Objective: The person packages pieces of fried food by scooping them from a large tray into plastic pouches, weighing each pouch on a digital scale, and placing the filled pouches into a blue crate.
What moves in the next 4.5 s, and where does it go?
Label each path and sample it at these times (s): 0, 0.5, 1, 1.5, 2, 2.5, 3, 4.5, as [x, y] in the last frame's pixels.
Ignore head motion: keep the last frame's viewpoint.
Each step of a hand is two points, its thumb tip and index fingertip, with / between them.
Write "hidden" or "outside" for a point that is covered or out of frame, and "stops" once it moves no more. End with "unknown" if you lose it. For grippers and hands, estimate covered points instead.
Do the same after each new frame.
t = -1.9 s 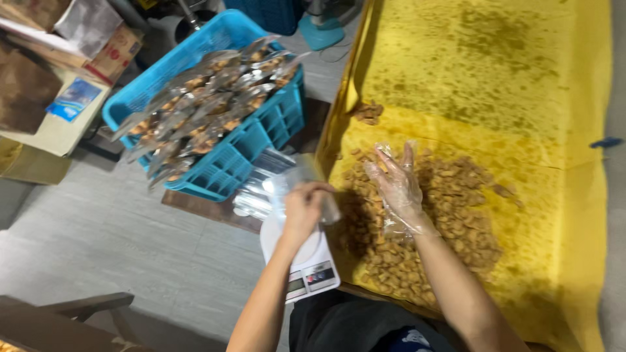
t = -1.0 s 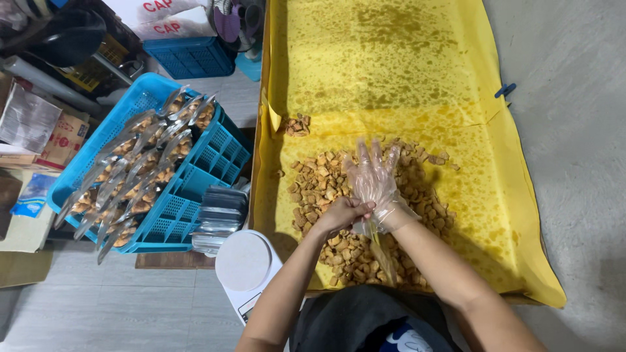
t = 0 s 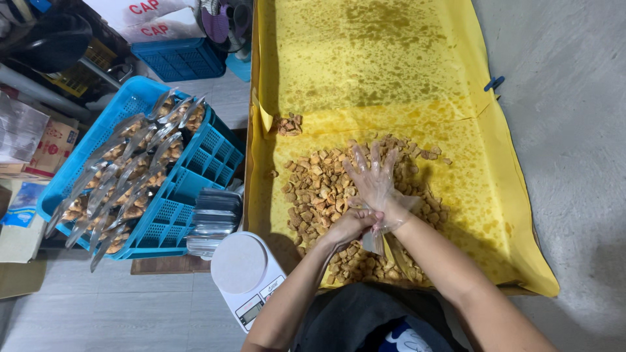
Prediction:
clear and silver plastic pouch: [384, 246] [310, 155] [343, 198] [346, 178] [341, 184] [335, 182] [340, 193] [353, 194]
left hand: [381, 215]/[379, 227] [294, 181]/[293, 172] [344, 206]/[341, 210] [344, 198]/[347, 191] [334, 197]/[324, 167] [314, 189]/[295, 164] [286, 188]/[286, 184] [307, 188]/[308, 197]
right hand: [347, 200]/[343, 160] [376, 187]/[359, 167] [352, 195]/[343, 203] [348, 194]/[348, 203] [342, 180]/[344, 193] [340, 194]/[330, 194] [385, 210]/[379, 188] [442, 243]/[402, 196]

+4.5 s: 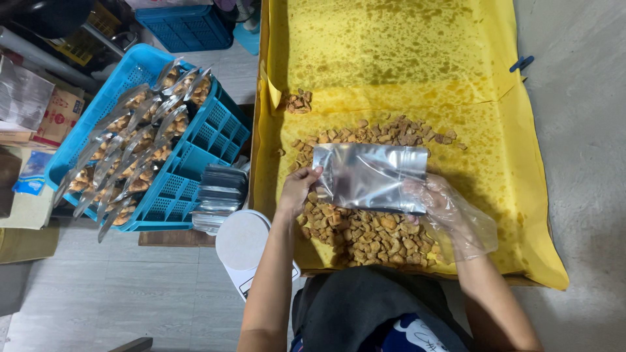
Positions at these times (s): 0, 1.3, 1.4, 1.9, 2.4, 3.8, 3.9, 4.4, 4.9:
clear and silver plastic pouch: [370, 177] [355, 177] [354, 173] [334, 121] [272, 169] [303, 182] [309, 179] [373, 173] [379, 170]
handful of fried pieces: hidden hidden hidden hidden hidden hidden hidden [400, 150] [385, 160]
left hand: [321, 169]/[321, 178] [311, 173]/[311, 172] [300, 165]/[300, 175] [315, 151]/[337, 130] [263, 186]/[263, 151] [292, 199]/[293, 165] [297, 196]/[300, 162] [372, 187]/[366, 150] [384, 184]/[369, 150]
right hand: [463, 233]/[423, 182] [379, 189]/[374, 167] [371, 185]/[356, 172] [347, 151]/[337, 123] [308, 191]/[310, 159] [369, 218]/[350, 201] [370, 219]/[352, 206] [415, 144]/[405, 123] [394, 139]/[392, 130]

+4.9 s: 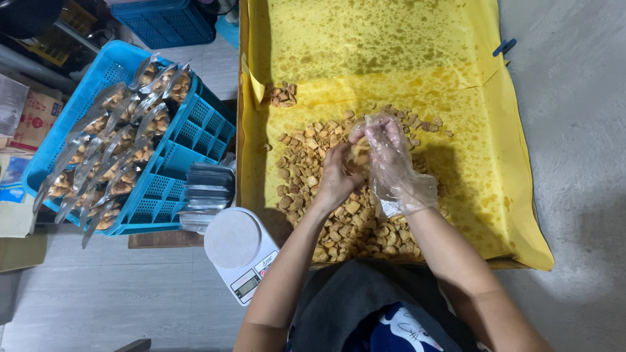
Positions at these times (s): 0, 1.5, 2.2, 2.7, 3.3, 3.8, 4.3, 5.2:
clear and silver plastic pouch: [358, 161] [304, 178] [313, 176] [359, 165] [363, 159] [331, 170] [319, 155] [322, 179]
left hand: [363, 175]/[348, 142] [296, 189]/[287, 164] [306, 192]/[298, 159] [367, 175]/[356, 144] [357, 178]/[353, 144] [325, 182]/[330, 159] [310, 169]/[315, 140] [314, 195]/[313, 160]
right hand: [369, 130]/[367, 121] [372, 202]/[363, 186] [372, 199]/[364, 186] [387, 134]/[377, 117] [408, 109]/[394, 97] [400, 107]/[407, 99] [333, 152]/[342, 120] [358, 207]/[362, 196]

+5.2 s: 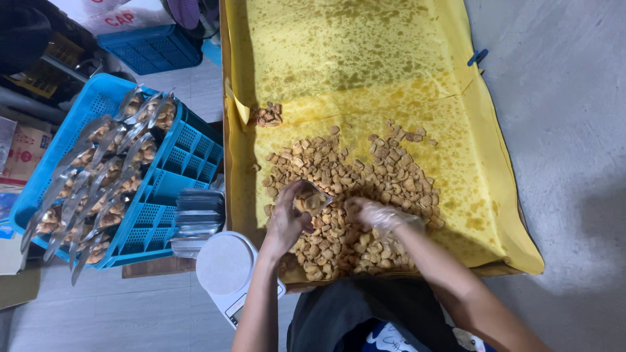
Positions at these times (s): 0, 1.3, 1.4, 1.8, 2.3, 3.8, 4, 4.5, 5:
clear and silver plastic pouch: [312, 200] [342, 189] [336, 193] [289, 205] [283, 207] [321, 206] [312, 212] [242, 241] [204, 277]
left hand: [305, 217]/[301, 182] [336, 202]/[337, 175] [327, 205]/[331, 178] [285, 216]/[283, 188] [276, 215]/[272, 190] [313, 217]/[316, 194] [302, 224]/[305, 200] [217, 270]/[219, 236] [169, 307]/[156, 285]
right hand: [351, 224]/[354, 212] [350, 157]/[338, 149] [370, 143]/[358, 139] [352, 175]/[351, 173] [342, 199]/[332, 185] [379, 167]/[370, 151] [365, 186]/[360, 181] [343, 189]/[341, 181] [306, 220]/[299, 216]

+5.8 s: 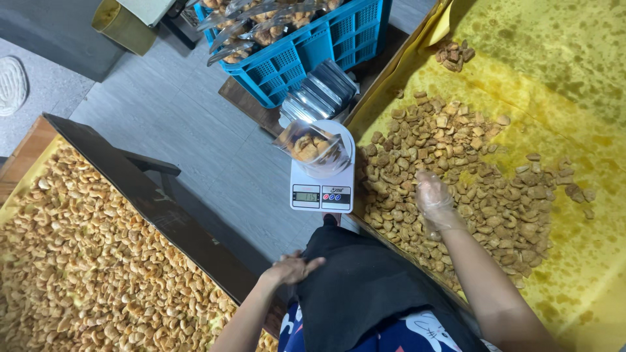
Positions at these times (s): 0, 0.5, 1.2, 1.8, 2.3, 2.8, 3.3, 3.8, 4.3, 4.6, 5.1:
clear and silver plastic pouch: [315, 149] [315, 149] [316, 138] [339, 114] [443, 75] [542, 104] [536, 168] [518, 155] [516, 143] [518, 140] [505, 147]
left hand: [330, 272]/[313, 258] [287, 193]/[279, 174] [282, 142]/[277, 121] [321, 92]/[314, 90] [454, 35]/[433, 30] [452, 54]/[451, 65] [409, 170]/[402, 165] [408, 145]/[408, 140] [394, 170]/[393, 165] [458, 113]/[463, 109] [526, 134]/[594, 114]
right hand: [416, 185]/[411, 189] [408, 169]/[412, 153] [359, 110]/[347, 94] [395, 170]/[385, 165] [489, 135]/[456, 115] [568, 148]/[527, 120] [555, 191]/[549, 168] [551, 182]/[535, 160] [543, 186]/[533, 163] [550, 185]/[541, 163] [550, 178]/[520, 154]

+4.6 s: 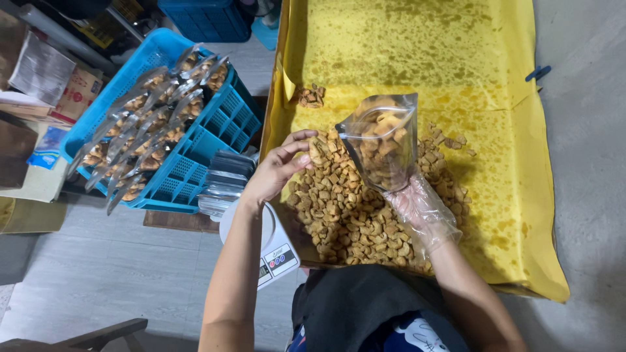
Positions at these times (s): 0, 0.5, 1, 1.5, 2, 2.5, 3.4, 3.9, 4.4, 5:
clear and silver plastic pouch: [382, 142] [368, 157] [357, 166] [345, 167] [342, 158] [320, 175] [324, 254] [336, 249] [311, 251] [112, 30]
left hand: [309, 160]/[314, 154] [342, 159]/[367, 127] [346, 172]/[359, 150] [334, 172]/[348, 155] [344, 156]/[343, 122] [300, 137]/[286, 140] [323, 196]/[321, 188] [290, 215]/[287, 216] [268, 225]/[278, 209] [101, 37]/[96, 11]
right hand: [410, 166]/[398, 153] [399, 166]/[375, 159] [385, 167]/[366, 163] [372, 173]/[355, 166] [374, 178]/[351, 166] [391, 216]/[366, 204] [328, 200]/[326, 199] [338, 194]/[331, 190] [307, 198]/[298, 195] [115, 2]/outside

